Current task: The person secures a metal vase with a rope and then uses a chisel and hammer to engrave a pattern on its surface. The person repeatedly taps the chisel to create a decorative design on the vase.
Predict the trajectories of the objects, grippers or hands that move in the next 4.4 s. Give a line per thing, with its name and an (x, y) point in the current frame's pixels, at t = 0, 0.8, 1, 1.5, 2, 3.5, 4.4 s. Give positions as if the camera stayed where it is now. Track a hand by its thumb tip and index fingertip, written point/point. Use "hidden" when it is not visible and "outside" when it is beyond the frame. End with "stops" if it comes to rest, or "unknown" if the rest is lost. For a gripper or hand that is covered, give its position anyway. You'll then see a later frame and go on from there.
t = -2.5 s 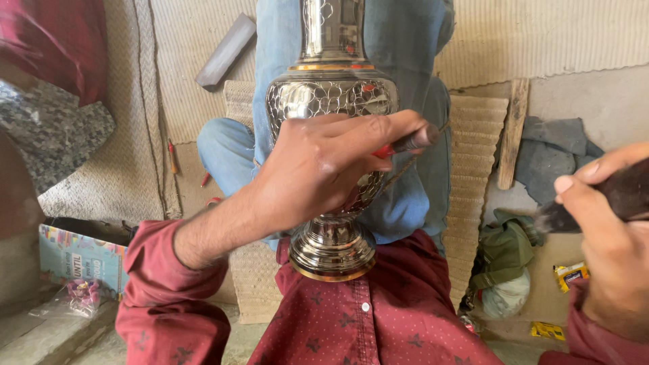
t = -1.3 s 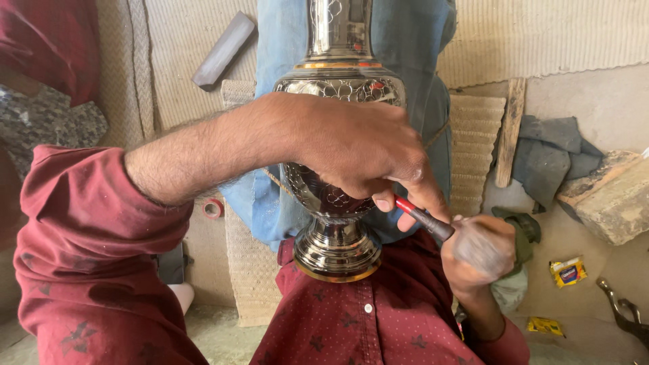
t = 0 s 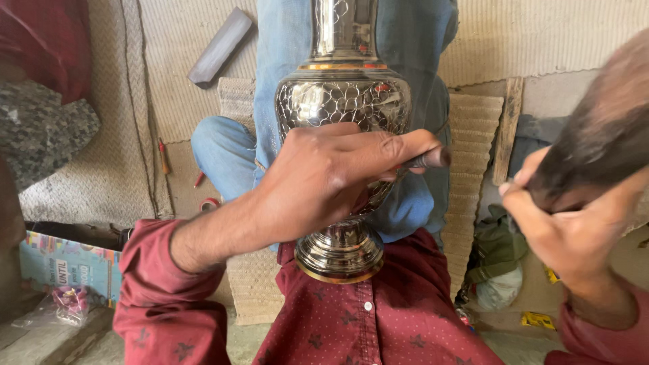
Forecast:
red-banded metal chisel: (418, 160) (326, 159) (314, 151) (353, 141) (420, 169) (346, 151) (363, 141)
dark wooden mallet stick: (598, 132) (419, 117) (418, 62) (444, 85) (563, 167) (428, 93) (447, 87)
left hand: (378, 174)/(427, 134) (340, 161)/(300, 145) (341, 163)/(295, 142) (357, 157)/(345, 127) (392, 179)/(448, 148) (355, 163)/(341, 146) (363, 152)/(354, 119)
right hand: (518, 184)/(578, 136) (565, 148)/(470, 94) (574, 133)/(473, 69) (584, 144)/(487, 77) (500, 200)/(554, 175) (575, 143)/(477, 88) (554, 135)/(523, 44)

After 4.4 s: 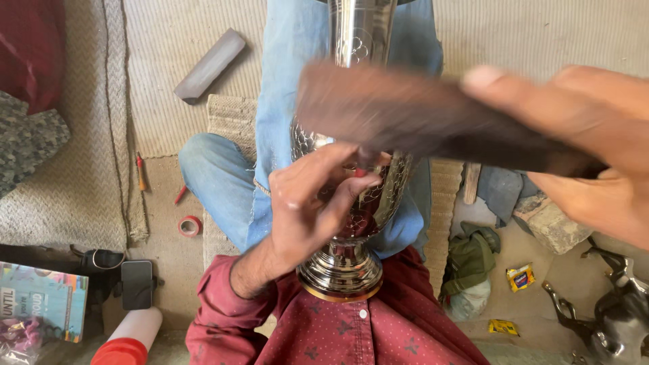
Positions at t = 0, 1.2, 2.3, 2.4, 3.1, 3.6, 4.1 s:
red-banded metal chisel: (363, 165) (415, 219) (326, 157) (332, 155) (408, 172) (421, 203) (422, 203)
dark wooden mallet stick: (436, 120) (520, 258) (591, 55) (400, 74) (507, 150) (583, 209) (578, 273)
left hand: (362, 175)/(357, 146) (390, 221)/(457, 220) (351, 167)/(317, 143) (354, 165)/(325, 140) (388, 191)/(425, 155) (378, 197)/(449, 183) (391, 211)/(461, 203)
right hand: (523, 165)/(503, 91) (493, 238)/(520, 234) (513, 118)/(517, 82) (507, 134)/(493, 69) (523, 199)/(554, 162) (500, 225)/(560, 197) (494, 236)/(583, 242)

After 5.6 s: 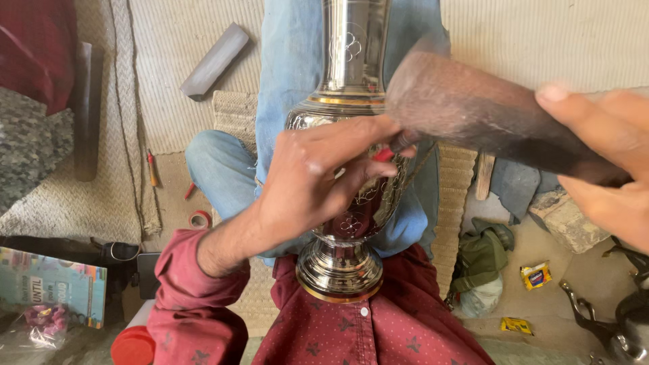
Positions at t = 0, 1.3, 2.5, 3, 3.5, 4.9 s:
red-banded metal chisel: (393, 148) (432, 201) (350, 143) (407, 145) (430, 184) (428, 186)
dark wooden mallet stick: (497, 120) (573, 265) (613, 100) (540, 104) (525, 198) (553, 224)
left hand: (388, 165)/(399, 119) (399, 210)/(477, 205) (363, 156)/(348, 124) (388, 164)/(412, 122) (396, 192)/(466, 175) (396, 196)/(463, 175)
right hand: (560, 164)/(559, 115) (493, 233)/(578, 239) (540, 159)/(559, 142) (540, 167)/(577, 86) (482, 214)/(524, 198) (476, 222)/(559, 207)

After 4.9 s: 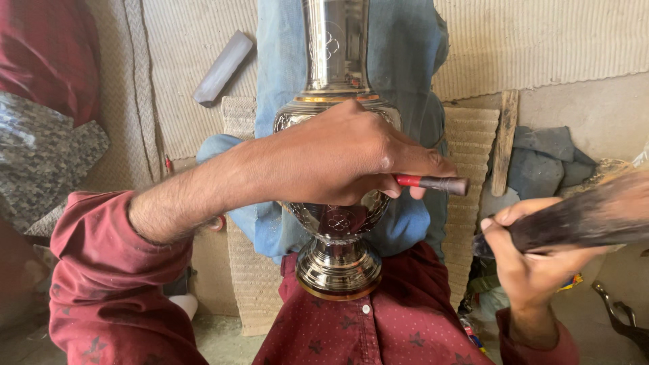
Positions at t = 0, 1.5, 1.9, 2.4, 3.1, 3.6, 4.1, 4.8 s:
red-banded metal chisel: (426, 182) (390, 155) (411, 180) (421, 208) (435, 217) (431, 225) (410, 184) (333, 169)
dark wooden mallet stick: (573, 220) (530, 163) (609, 253) (619, 255) (582, 257) (637, 316) (532, 172) (399, 120)
left hand: (395, 194)/(461, 171) (376, 180)/(398, 129) (391, 194)/(437, 160) (397, 222)/(455, 204) (406, 228)/(484, 228) (402, 222)/(472, 232) (378, 194)/(418, 164) (353, 177)/(331, 148)
right hand: (490, 219)/(578, 202) (440, 224)/(470, 183) (512, 270)/(628, 254) (516, 246)/(625, 260) (508, 242)/(601, 243) (527, 246)/(569, 253) (549, 209)/(614, 167) (491, 137)/(434, 72)

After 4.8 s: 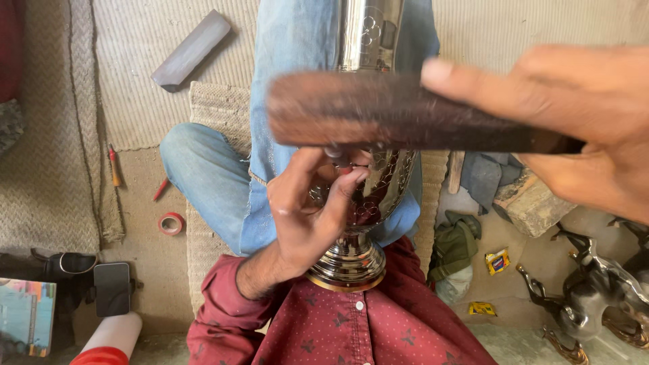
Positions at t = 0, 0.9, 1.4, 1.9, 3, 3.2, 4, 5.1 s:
red-banded metal chisel: (340, 160) (428, 187) (426, 215) (439, 209) (416, 166) (382, 153) (408, 146) (350, 139)
dark wooden mallet stick: (416, 114) (570, 205) (509, 248) (539, 250) (521, 164) (485, 109) (520, 113) (432, 90)
left hand: (358, 168)/(342, 138) (411, 198)/(466, 164) (398, 219)/(466, 222) (406, 214)/(473, 224) (386, 177)/(427, 141) (373, 167)/(388, 128) (397, 166)/(416, 113) (362, 152)/(350, 121)
right hand: (492, 134)/(465, 69) (483, 244)/(501, 233) (498, 246)/(541, 253) (471, 237)/(549, 235) (517, 190)/(570, 140) (526, 168)/(553, 95) (535, 156)/(574, 107) (537, 122)/(494, 45)

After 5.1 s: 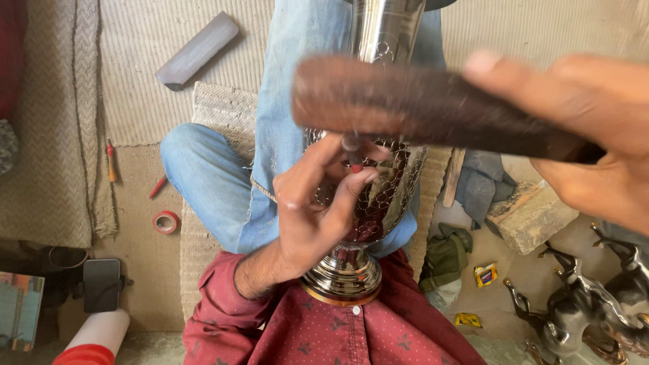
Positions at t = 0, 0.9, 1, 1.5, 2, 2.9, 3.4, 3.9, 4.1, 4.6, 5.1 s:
red-banded metal chisel: (354, 154) (345, 156) (344, 156) (400, 154) (425, 198) (430, 181) (368, 155) (344, 161) (368, 145) (414, 162) (423, 183)
dark wooden mallet stick: (436, 109) (415, 132) (418, 90) (490, 127) (513, 205) (556, 184) (461, 131) (413, 114) (447, 98) (488, 159) (482, 191)
left hand: (365, 167)/(356, 136) (358, 170)/(323, 147) (362, 171)/(340, 141) (394, 181)/(409, 132) (398, 206)/(457, 180) (387, 186)/(455, 160) (369, 162)/(367, 121) (359, 161)/(327, 140) (372, 162)/(364, 134) (407, 178)/(441, 137) (388, 182)/(457, 165)
right hand: (534, 148)/(499, 73) (544, 136)/(472, 82) (532, 137)/(480, 71) (523, 183)/(552, 112) (524, 219)/(578, 200) (513, 198)/(538, 183) (529, 169)/(517, 92) (547, 150)/(499, 74) (537, 154)/(519, 63) (503, 200)/(550, 145) (502, 209)/(530, 202)

